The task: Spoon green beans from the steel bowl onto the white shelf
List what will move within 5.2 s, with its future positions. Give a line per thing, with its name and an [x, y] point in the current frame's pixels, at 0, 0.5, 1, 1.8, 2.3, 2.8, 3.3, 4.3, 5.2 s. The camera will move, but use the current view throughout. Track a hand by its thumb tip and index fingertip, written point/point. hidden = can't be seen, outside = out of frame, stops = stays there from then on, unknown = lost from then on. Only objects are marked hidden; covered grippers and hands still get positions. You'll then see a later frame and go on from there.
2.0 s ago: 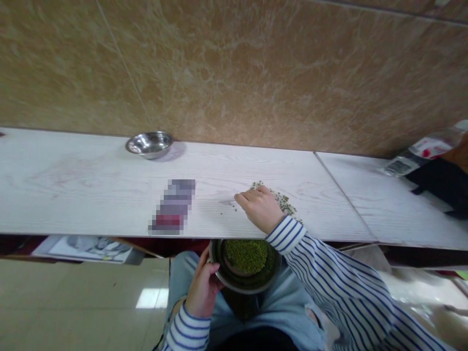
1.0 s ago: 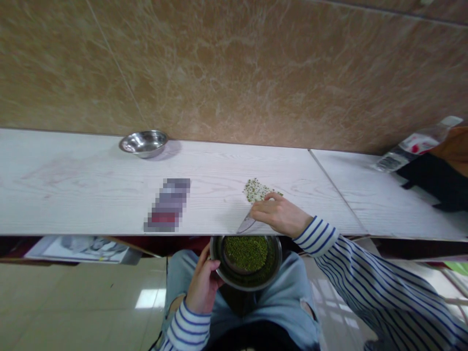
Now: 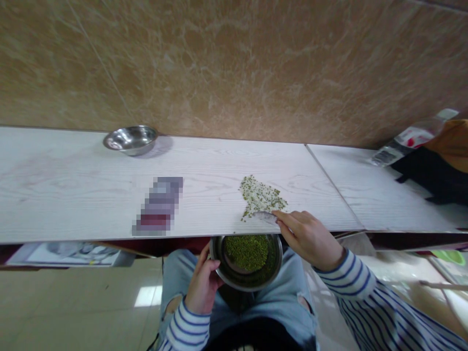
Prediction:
steel bowl of green mung beans: [246, 260] [247, 260] [246, 261] [246, 260] [246, 260] [246, 260] [245, 260] [243, 260] [233, 261]
clear plastic scraper: [265, 216] [262, 215] [261, 217] [260, 210] [257, 207] [259, 210] [256, 212] [244, 223] [228, 218]
left hand: [218, 259]/[214, 241] [220, 259]/[216, 241] [218, 259]/[215, 241] [218, 258]/[215, 240] [218, 259]/[215, 241] [219, 257]/[215, 240] [218, 258]/[215, 241] [215, 260]/[212, 241] [205, 263]/[202, 242]
right hand: [281, 224]/[271, 212] [279, 223]/[268, 212] [277, 224]/[266, 213] [277, 220]/[268, 208] [273, 215]/[264, 204] [274, 217]/[264, 206] [274, 219]/[262, 208] [263, 224]/[250, 217] [246, 221]/[234, 212]

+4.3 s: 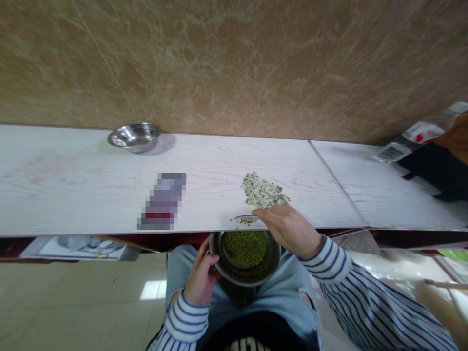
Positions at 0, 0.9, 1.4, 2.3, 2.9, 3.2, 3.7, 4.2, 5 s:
steel bowl of green mung beans: [245, 255] [236, 256] [233, 259] [258, 252] [266, 250] [270, 256] [272, 261] [279, 258] [272, 255]
clear plastic scraper: [246, 219] [230, 214] [244, 234] [316, 216] [294, 208] [297, 201] [311, 222] [295, 210] [271, 202]
left hand: [218, 254]/[215, 236] [208, 257]/[205, 237] [208, 268]/[203, 244] [237, 258]/[229, 236] [239, 245]/[237, 238] [244, 247]/[239, 231] [247, 262]/[240, 240] [254, 255]/[248, 235] [246, 252]/[241, 233]
right hand: [265, 220]/[252, 213] [248, 217]/[237, 209] [264, 237]/[252, 231] [334, 228]/[326, 215] [311, 208]/[299, 208] [313, 204]/[304, 200] [330, 217]/[318, 217] [308, 205]/[298, 208] [283, 195]/[273, 196]

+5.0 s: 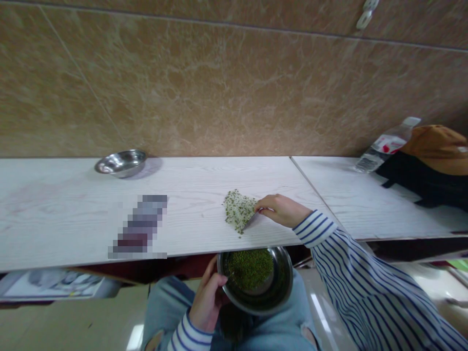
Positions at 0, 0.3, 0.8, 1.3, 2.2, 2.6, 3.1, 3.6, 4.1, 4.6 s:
clear plastic scraper: [250, 219] [248, 217] [252, 214] [253, 234] [244, 215] [253, 213] [261, 221] [266, 219] [268, 223] [272, 234]
right hand: [261, 211]/[253, 213] [258, 209]/[250, 210] [262, 209]/[254, 209] [270, 230]/[260, 229] [256, 210]/[247, 209] [268, 216]/[260, 212] [278, 223]/[270, 219] [282, 223]/[273, 218] [285, 231]/[277, 224] [290, 245]/[281, 235]

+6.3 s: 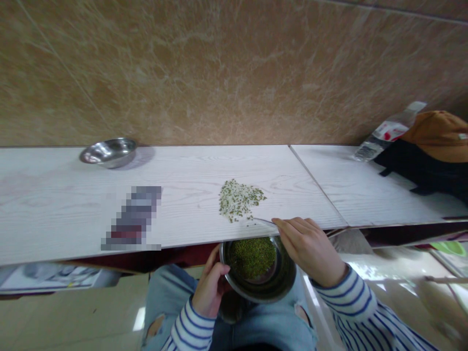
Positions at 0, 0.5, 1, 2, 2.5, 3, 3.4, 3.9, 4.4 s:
clear plastic scraper: [263, 221] [264, 216] [263, 221] [261, 219] [259, 220] [259, 215] [258, 220] [255, 220] [254, 218]
right hand: [282, 233]/[271, 221] [281, 224]/[272, 215] [279, 230]/[269, 219] [279, 226]/[269, 217] [277, 227]/[268, 217] [276, 223]/[266, 214] [277, 225]/[267, 217] [273, 225]/[262, 217] [274, 223]/[263, 215]

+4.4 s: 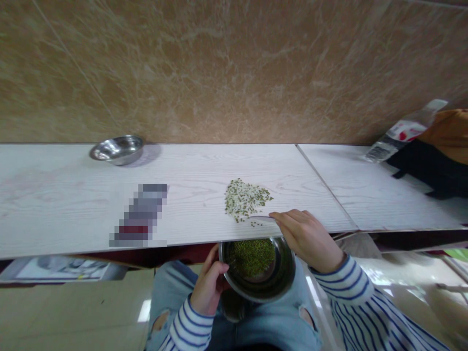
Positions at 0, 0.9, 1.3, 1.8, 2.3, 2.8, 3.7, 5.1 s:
clear plastic scraper: [261, 218] [253, 216] [258, 212] [253, 221] [250, 220] [250, 219] [245, 222] [264, 225]
left hand: [227, 264]/[224, 243] [226, 264]/[223, 243] [225, 263]/[222, 242] [224, 264]/[221, 242] [224, 265]/[221, 243] [224, 265]/[221, 243] [221, 265]/[219, 244] [230, 276]/[224, 251]
right hand: [282, 224]/[270, 215] [274, 221]/[263, 212] [275, 218]/[265, 210] [273, 225]/[262, 219] [269, 224]/[258, 217] [268, 222]/[258, 215] [265, 224]/[254, 218] [282, 233]/[272, 223]

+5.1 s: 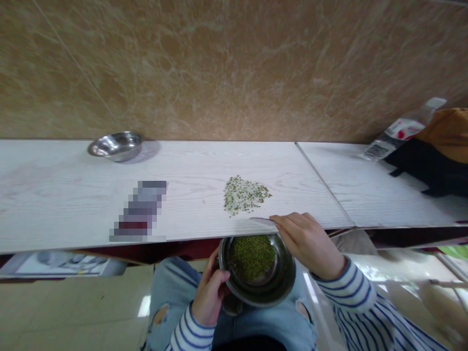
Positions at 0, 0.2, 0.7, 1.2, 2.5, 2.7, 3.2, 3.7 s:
steel bowl of green mung beans: [257, 269] [247, 269] [238, 267] [241, 262] stops
clear plastic scraper: [262, 221] [254, 226] [237, 206] [241, 198] [236, 212] [236, 217] [240, 213] [242, 214]
left hand: [229, 271]/[222, 247] [219, 274]/[212, 250] [210, 269]/[204, 247] [214, 262]/[209, 243] stops
right hand: [280, 228]/[270, 219] [273, 234]/[262, 223] [250, 213]/[244, 205] [255, 202]/[248, 195] [254, 221]/[243, 213] [254, 224]/[243, 216] [257, 219]/[248, 212] [257, 220]/[248, 211]

